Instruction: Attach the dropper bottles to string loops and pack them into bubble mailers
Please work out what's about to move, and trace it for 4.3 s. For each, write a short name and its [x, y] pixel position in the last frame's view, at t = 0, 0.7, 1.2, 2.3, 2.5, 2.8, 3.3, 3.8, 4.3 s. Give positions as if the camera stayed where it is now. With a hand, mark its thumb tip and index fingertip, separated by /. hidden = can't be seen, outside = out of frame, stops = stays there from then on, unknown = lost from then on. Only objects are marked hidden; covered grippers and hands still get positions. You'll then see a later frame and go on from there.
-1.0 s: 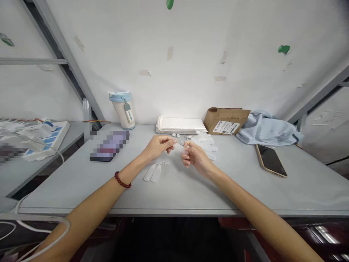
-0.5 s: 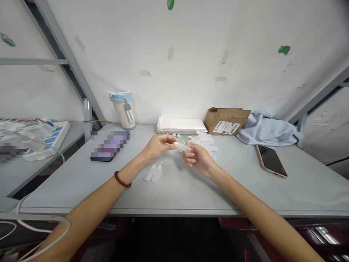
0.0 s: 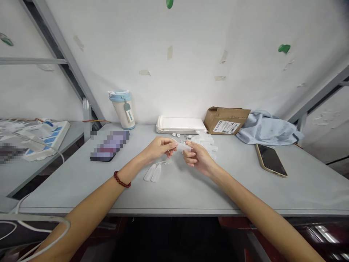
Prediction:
left hand: [179, 144]/[177, 151] [180, 146]/[180, 149] [181, 143]/[178, 154] [182, 142]/[177, 156] [183, 146]/[178, 156] [183, 148]/[178, 158] [181, 151]/[179, 157] [175, 143]/[179, 134] [176, 141]/[179, 137]
right hand: [187, 143]/[188, 147] [183, 148]/[183, 147] [184, 147]/[183, 143] [183, 149]/[182, 147] [184, 148]/[182, 150] [185, 144]/[191, 156] [185, 144]/[186, 158] [194, 139]/[191, 139] [175, 156]/[173, 150]

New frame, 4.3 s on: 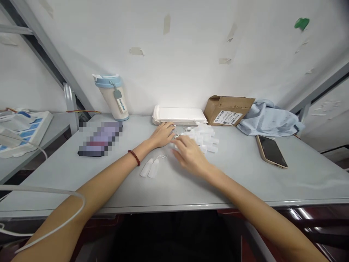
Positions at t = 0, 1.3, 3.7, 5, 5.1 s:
small translucent dropper bottle: [154, 169] [166, 151] [180, 141] stops
left hand: [175, 133]/[177, 129] [168, 132]/[168, 129] [175, 139]/[175, 140] [179, 141]/[176, 139] [180, 140]/[177, 137]
right hand: [174, 150]/[171, 144] [166, 167]/[164, 163] [182, 137]/[177, 130] [183, 140]/[178, 145] [183, 139]/[178, 143]

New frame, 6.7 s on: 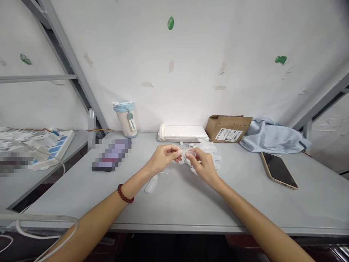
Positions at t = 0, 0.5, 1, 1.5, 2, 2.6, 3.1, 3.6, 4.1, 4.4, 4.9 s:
small translucent dropper bottle: [151, 185] [151, 185] [151, 185] [151, 185] [151, 185] [151, 185] [151, 185] [151, 185] [155, 179] [168, 167] [168, 165]
left hand: [184, 153]/[183, 156] [183, 148]/[182, 161] [185, 154]/[182, 163] [184, 154]/[183, 160] [185, 151]/[178, 165] [180, 146]/[180, 154] [177, 147]/[181, 148] [170, 157]/[166, 159] [172, 150]/[166, 156] [167, 145]/[164, 152] [175, 154]/[168, 160]
right hand: [187, 153]/[186, 156] [187, 153]/[185, 151] [190, 149]/[192, 161] [189, 149]/[194, 162] [184, 157]/[182, 162] [190, 150]/[188, 152] [193, 154]/[191, 152] [163, 188]/[157, 175] [154, 200]/[152, 191] [168, 180]/[165, 178] [175, 174]/[170, 176]

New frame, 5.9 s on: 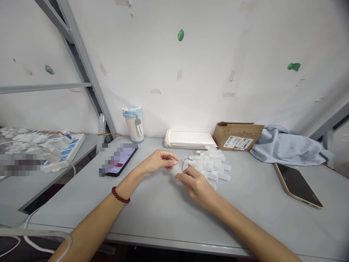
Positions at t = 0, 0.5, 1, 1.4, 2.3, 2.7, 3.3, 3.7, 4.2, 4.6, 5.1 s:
small translucent dropper bottle: [177, 170] [179, 168] [180, 168] [181, 166] [185, 166] [185, 165] [186, 165] [189, 166] [189, 166] [178, 158] [181, 164]
left hand: [178, 163]/[178, 163] [179, 159]/[179, 162] [178, 160]/[176, 164] [180, 163]/[181, 161] [183, 161]/[181, 168] [182, 158]/[178, 168] [185, 160]/[178, 173] [186, 163]/[181, 172] [186, 164]/[182, 172] [175, 150]/[168, 161] [177, 159]/[177, 157]
right hand: [186, 179]/[176, 180] [186, 176]/[177, 176] [189, 174]/[179, 174] [187, 173]/[180, 174] [191, 164]/[192, 168] [189, 169]/[189, 166] [192, 163]/[191, 169] [192, 160]/[201, 171] [192, 162]/[204, 173] [199, 158]/[194, 161] [197, 162]/[193, 162]

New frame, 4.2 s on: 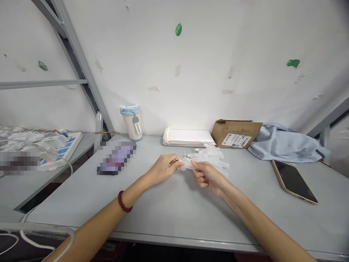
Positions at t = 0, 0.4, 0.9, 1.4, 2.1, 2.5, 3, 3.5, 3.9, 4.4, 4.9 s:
small translucent dropper bottle: [187, 164] [176, 156] [179, 163] stops
left hand: [184, 162]/[181, 170] [174, 148]/[166, 159] [175, 157]/[175, 155] [175, 158]/[175, 162] [174, 157]/[174, 163] [174, 158]/[174, 163] [175, 158]/[175, 164] [180, 154]/[181, 153] [181, 158]/[181, 157] stops
right hand: [190, 159]/[202, 171] [197, 156]/[193, 159] [196, 159]/[191, 160] [194, 161]/[189, 162] [191, 165]/[186, 163] [193, 165]/[188, 161] [195, 163]/[189, 157] [193, 159]/[190, 155] [194, 159]/[188, 158] [191, 160]/[186, 159] [192, 161]/[186, 161]

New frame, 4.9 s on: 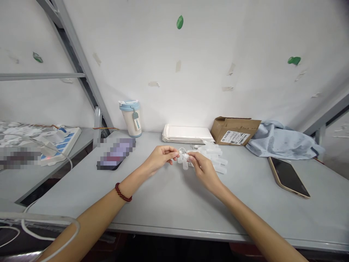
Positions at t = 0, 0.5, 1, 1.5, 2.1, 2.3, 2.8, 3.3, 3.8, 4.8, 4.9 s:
small translucent dropper bottle: [185, 164] [185, 164] [185, 164] [185, 164] [185, 164] [186, 163] [188, 158] [190, 154] stops
small translucent dropper bottle: [186, 156] [184, 158] [184, 159] [182, 158] [172, 147] [171, 149] [172, 149] hidden hidden hidden hidden
left hand: [180, 153]/[180, 156] [181, 158]/[180, 161] [182, 160]/[181, 164] [179, 154]/[179, 159] [165, 144]/[164, 147] [165, 147]/[163, 150] [164, 149]/[164, 150] [176, 154]/[179, 153] [179, 155]/[179, 155] [180, 154]/[179, 158] [181, 154]/[179, 158]
right hand: [191, 157]/[185, 156] [190, 159]/[185, 160] [190, 161]/[185, 161] [189, 159]/[184, 159] [183, 170]/[180, 157] [184, 172]/[179, 163] [188, 168]/[182, 168] [195, 152]/[193, 151] [194, 152]/[193, 151] [192, 154]/[191, 154] [192, 154]/[191, 153]

